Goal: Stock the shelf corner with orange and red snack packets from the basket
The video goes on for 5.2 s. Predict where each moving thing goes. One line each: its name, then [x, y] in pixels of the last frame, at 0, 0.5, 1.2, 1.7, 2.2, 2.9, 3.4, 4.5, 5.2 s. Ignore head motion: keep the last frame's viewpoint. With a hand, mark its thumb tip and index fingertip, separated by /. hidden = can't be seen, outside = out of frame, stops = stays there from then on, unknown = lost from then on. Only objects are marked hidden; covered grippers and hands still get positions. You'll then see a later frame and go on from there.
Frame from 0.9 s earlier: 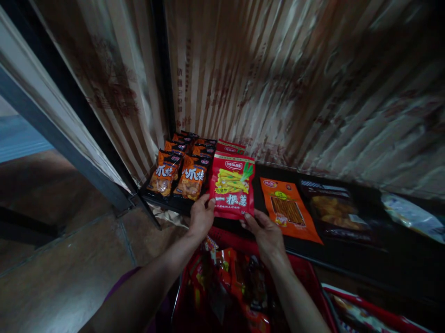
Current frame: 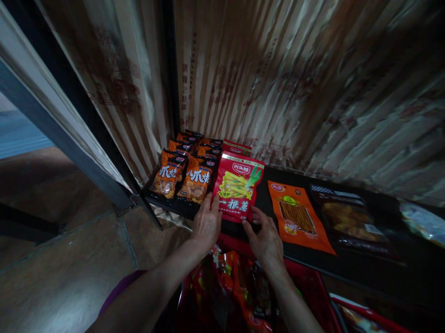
left hand: [217, 211]/[217, 196] [223, 216]/[228, 201] [227, 221]/[233, 204] [233, 220]/[243, 201] [232, 217]/[241, 200] [242, 216]/[241, 199] [236, 209]/[240, 194] stops
right hand: [246, 220]/[250, 209] [246, 220]/[250, 210] [248, 217]/[257, 203] [265, 155]/[262, 152] unknown

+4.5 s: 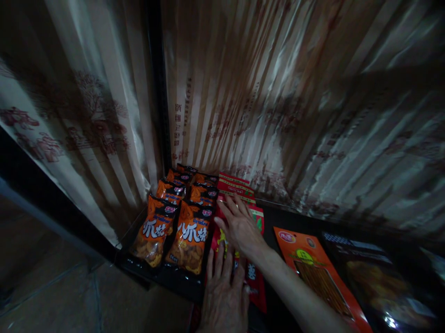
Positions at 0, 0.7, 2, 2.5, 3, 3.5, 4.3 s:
left hand: [248, 286]/[245, 257] [244, 286]/[245, 257] [256, 315]/[255, 277] [257, 317]/[256, 276] [258, 319]/[256, 277] [258, 319]/[258, 277] [198, 270]/[197, 241]
right hand: [218, 218]/[219, 201] [215, 205]/[219, 193] [220, 196]/[221, 189] [224, 205]/[232, 195] [230, 209]/[237, 199] [229, 209]/[235, 199] [194, 199]/[195, 196]

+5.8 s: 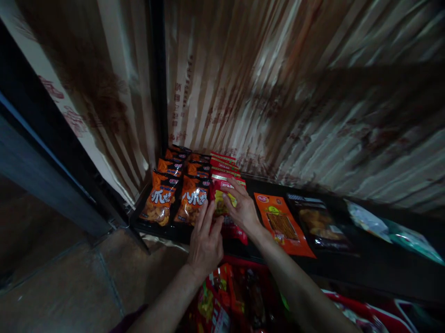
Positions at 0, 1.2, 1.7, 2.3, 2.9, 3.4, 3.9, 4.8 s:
red snack packet with yellow sticks and green onion picture: hidden [225, 332] [228, 323] [231, 312] [252, 322] hidden hidden hidden
left hand: [215, 230]/[224, 218] [219, 301]/[222, 304] unknown
right hand: [225, 195]/[219, 190] [289, 285]/[277, 272] [267, 296]/[255, 281] [259, 295]/[249, 280] outside/[287, 282] unknown

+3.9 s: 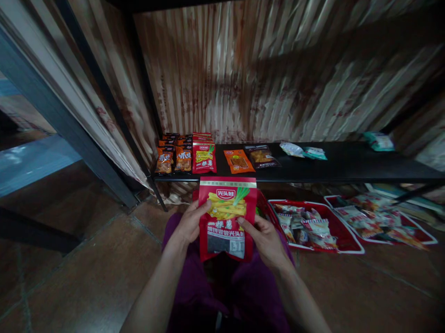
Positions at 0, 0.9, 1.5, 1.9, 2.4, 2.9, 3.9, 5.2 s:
red snack packet with yellow sticks and green onion picture: [227, 219] [231, 217] [228, 208] [225, 205] [215, 197] [216, 196] [225, 191] [223, 211]
left hand: [213, 201]/[216, 197] [215, 202]/[221, 204] [214, 210]/[219, 212] [210, 204]/[214, 206] [202, 195]/[204, 198] [204, 194]/[204, 196] [221, 222]/[224, 212] [204, 179]/[199, 183]
right hand: [240, 218]/[236, 214] [246, 191]/[245, 191] [239, 181]/[241, 183] [238, 184]/[236, 184] [239, 210]/[237, 208] [240, 209]/[240, 210] [249, 206]/[250, 206] [257, 213]/[254, 219]

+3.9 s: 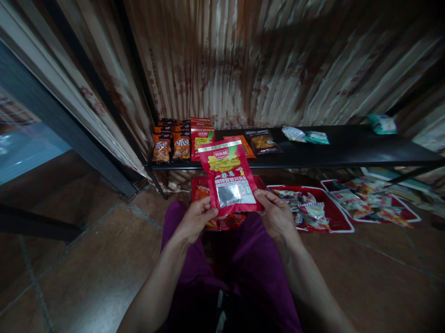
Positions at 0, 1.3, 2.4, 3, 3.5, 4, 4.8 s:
red snack packet with yellow sticks and green onion picture: [229, 178] [227, 199] [230, 198] [226, 192] [219, 190] [233, 197] [232, 204]
left hand: [226, 210]/[228, 200] [206, 166]/[201, 170] [204, 177]/[210, 175] [201, 176]/[212, 173] [207, 177]/[216, 174] [215, 179]/[214, 174] [218, 179]/[215, 179]
right hand: [254, 192]/[255, 192] [262, 200]/[258, 205] [266, 202]/[263, 203] [252, 208]/[244, 194] [233, 218]/[236, 193] [246, 213]/[244, 198] [252, 221]/[246, 207]

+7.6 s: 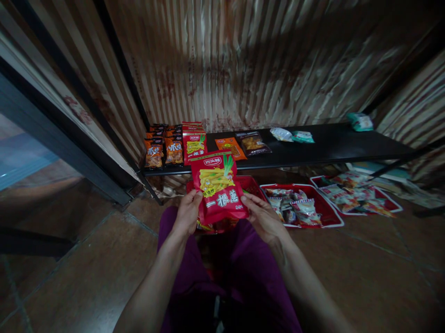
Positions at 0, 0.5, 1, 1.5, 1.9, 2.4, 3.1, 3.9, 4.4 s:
red snack packet with yellow sticks and green onion picture: [218, 187] [222, 188] [210, 181] [215, 185] [215, 183] [216, 182] [216, 183] [224, 204] [213, 176]
left hand: [207, 190]/[207, 192] [210, 193]/[211, 193] [205, 188]/[204, 189] [207, 190]/[207, 191] [205, 188]/[204, 190] [205, 188]/[204, 189] [208, 190]/[209, 190] [214, 206]/[215, 207] [204, 182]/[205, 182]
right hand: [241, 198]/[241, 194] [242, 192]/[245, 192] [236, 198]/[235, 202] [227, 207]/[230, 205] [229, 207]/[232, 206] [240, 202]/[244, 202] [240, 203]/[247, 195] [235, 211]/[234, 210] [221, 183]/[221, 183]

